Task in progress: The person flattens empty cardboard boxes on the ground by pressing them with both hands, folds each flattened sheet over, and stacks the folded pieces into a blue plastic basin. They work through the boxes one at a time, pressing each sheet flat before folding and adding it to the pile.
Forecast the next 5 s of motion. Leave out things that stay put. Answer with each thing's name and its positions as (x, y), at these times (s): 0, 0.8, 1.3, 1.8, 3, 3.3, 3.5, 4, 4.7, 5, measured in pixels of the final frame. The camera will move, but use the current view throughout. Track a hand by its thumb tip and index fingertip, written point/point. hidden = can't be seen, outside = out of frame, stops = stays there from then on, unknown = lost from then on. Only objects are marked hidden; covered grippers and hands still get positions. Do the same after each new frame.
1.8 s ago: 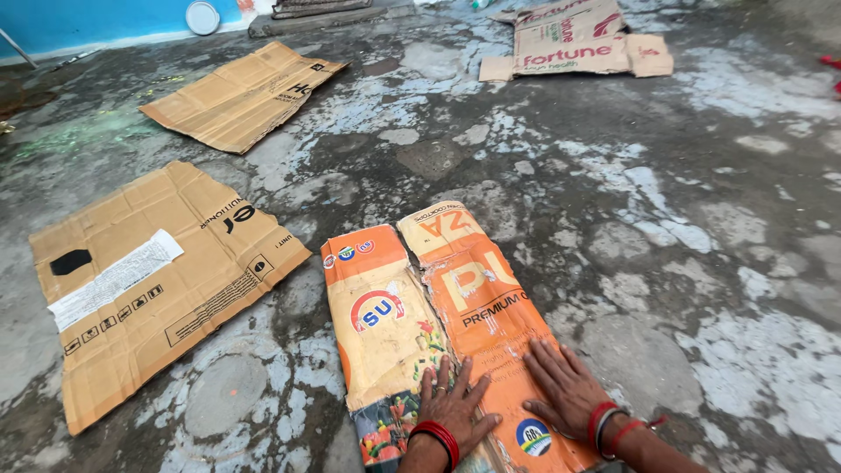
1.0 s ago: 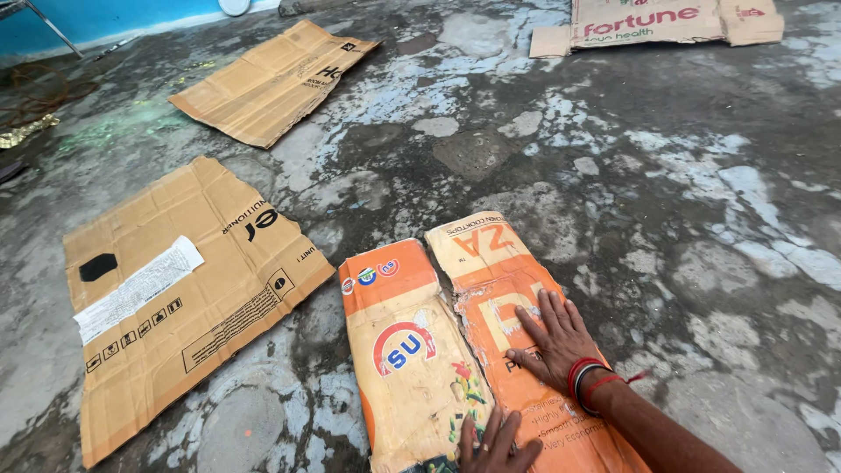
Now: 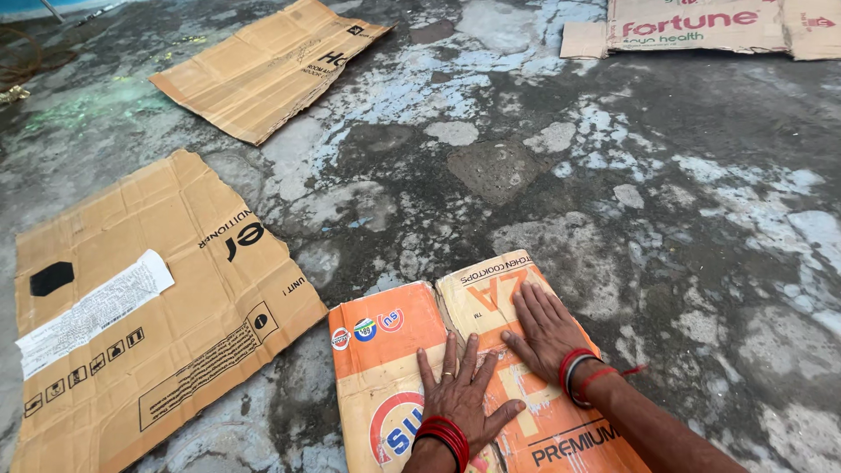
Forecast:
orange printed cardboard box: (473, 394) (492, 413) (497, 426) (503, 431) (424, 449) (417, 471) outside outside outside outside
left hand: (524, 406)/(491, 354) (511, 371)/(490, 326) (515, 427)/(475, 372) outside/(497, 442) (375, 433)/(369, 433) (376, 413)/(383, 397) (398, 434)/(390, 401) outside/(396, 426) outside/(354, 456) outside/(349, 451)
right hand: (504, 334)/(520, 291) (547, 386)/(542, 332) (592, 470)/(620, 396) (607, 426)/(617, 387) outside/(492, 419) outside outside outside/(431, 429) (536, 413)/(544, 354) (500, 418)/(512, 373)

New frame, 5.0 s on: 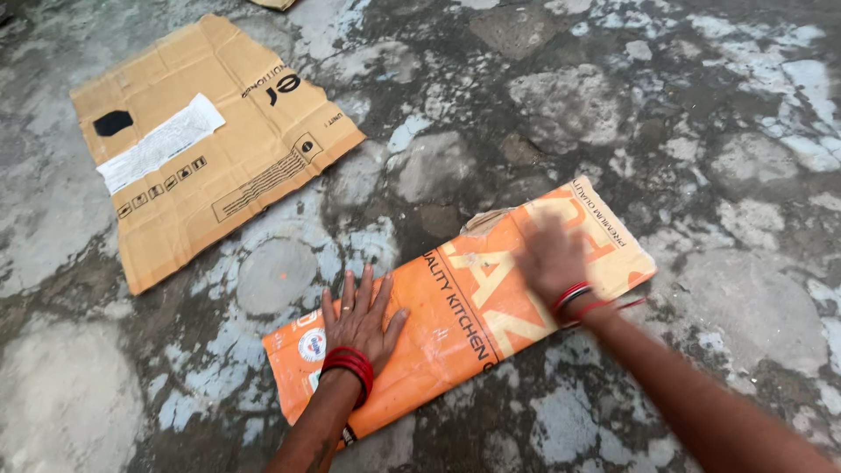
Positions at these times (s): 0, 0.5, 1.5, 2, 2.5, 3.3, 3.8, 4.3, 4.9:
orange printed cardboard box: (460, 309) (458, 314) (459, 306) (455, 311) (472, 274) (468, 281) (467, 273) (466, 271) (524, 180)
left hand: (404, 314)/(385, 274) (366, 338)/(348, 299) (400, 344)/(372, 308) (400, 344)/(369, 306) (470, 305)/(460, 265) (451, 273)/(439, 241) (500, 308)/(467, 258) (491, 339)/(469, 262) (522, 168)/(509, 169)
right hand: (512, 252)/(525, 219) (413, 320)/(416, 277) (404, 314)/(404, 269) (477, 274)/(478, 237) (498, 251)/(513, 216) (534, 252)/(550, 214) (598, 242)/(661, 223) (598, 241)/(641, 212) (512, 227)/(557, 173)

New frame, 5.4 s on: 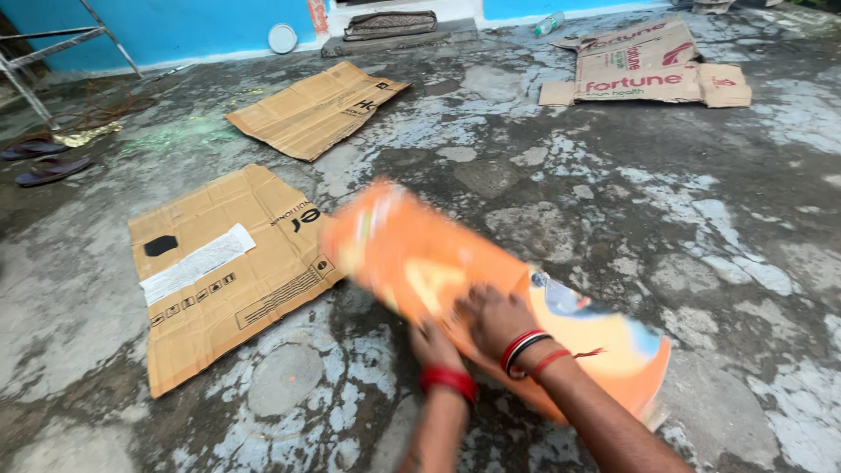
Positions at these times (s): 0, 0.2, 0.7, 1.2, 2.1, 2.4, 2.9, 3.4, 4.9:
orange printed cardboard box: (489, 302) (517, 345) (519, 350) (536, 374) (548, 370) (537, 363) (539, 356) (533, 368) (519, 361)
left hand: (421, 306)/(431, 299) (505, 399)/(509, 400) (502, 394)/(510, 351) (562, 405)/(531, 358) (553, 435)/(510, 350) (538, 395)/(514, 349) (550, 416)/(511, 341) (525, 364)/(521, 332) (434, 391)/(425, 368)
right hand: (466, 326)/(464, 307) (499, 385)/(485, 363) (527, 396)/(514, 353) (625, 355)/(675, 359) (617, 340)/(615, 327) (581, 353)/(587, 338) (582, 347)/(582, 339) (569, 363)/(566, 349) (562, 324)/(557, 317)

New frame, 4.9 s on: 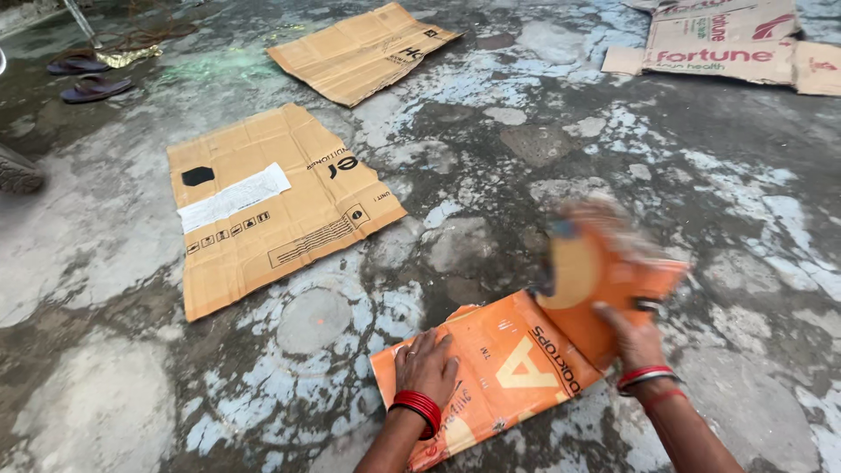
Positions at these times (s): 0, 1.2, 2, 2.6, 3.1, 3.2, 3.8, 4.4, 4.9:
orange printed cardboard box: (545, 339) (568, 147) (431, 349) (445, 349) (446, 355) (450, 355) (493, 349) (560, 341) (558, 344)
left hand: (454, 356)/(447, 332) (504, 210)/(477, 205) (335, 346)/(359, 330) (345, 270)/(363, 247) (372, 287)/(407, 274) (380, 285)/(418, 276) (400, 286)/(453, 276) (472, 266)/(483, 302) (515, 280)/(499, 308)
right hand: (597, 309)/(592, 301) (595, 174)/(596, 166) (431, 322)/(443, 300) (439, 341)/(439, 316) (452, 357)/(449, 318) (450, 359)/(449, 320) (452, 344)/(459, 315) (568, 335)/(546, 324) (614, 304)/(624, 270)

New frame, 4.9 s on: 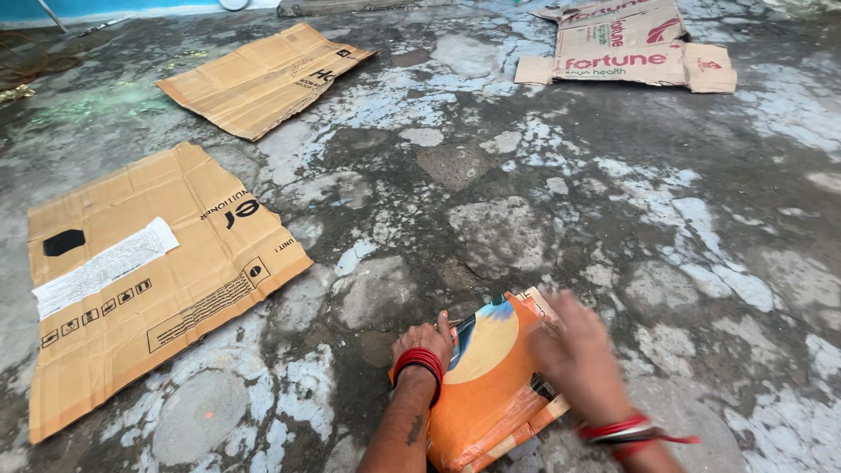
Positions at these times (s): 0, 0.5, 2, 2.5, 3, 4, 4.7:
orange printed cardboard box: (493, 378) (497, 377) (437, 411) (431, 416) (451, 404) (444, 403) (478, 362)
left hand: (445, 311)/(434, 341) (425, 341)/(407, 334) (443, 379)/(415, 349) (472, 423)/(442, 375) (340, 417)/(297, 385) (391, 399)/(332, 400) (442, 324)/(380, 313)
right hand: (540, 333)/(547, 293) (511, 371)/(515, 333) (478, 426)/(513, 402) (454, 373)/(465, 340) (475, 352)/(494, 335) (451, 388)/(498, 347) (514, 345)/(511, 361)

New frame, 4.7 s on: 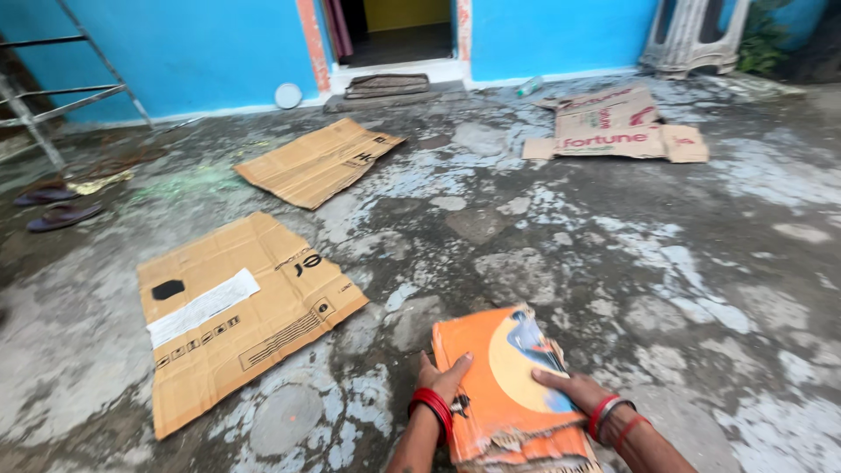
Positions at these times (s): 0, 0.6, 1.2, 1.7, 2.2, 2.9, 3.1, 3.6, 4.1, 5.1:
orange printed cardboard box: (506, 388) (590, 362) (647, 363) (830, 424) outside hidden hidden hidden hidden hidden
left hand: (474, 351)/(420, 348) (552, 324)/(515, 336) (603, 322)/(566, 325) (770, 350)/(707, 342) outside unknown
right hand: (535, 371)/(535, 391) (628, 337)/(629, 351) (706, 365)/(684, 372) outside unknown

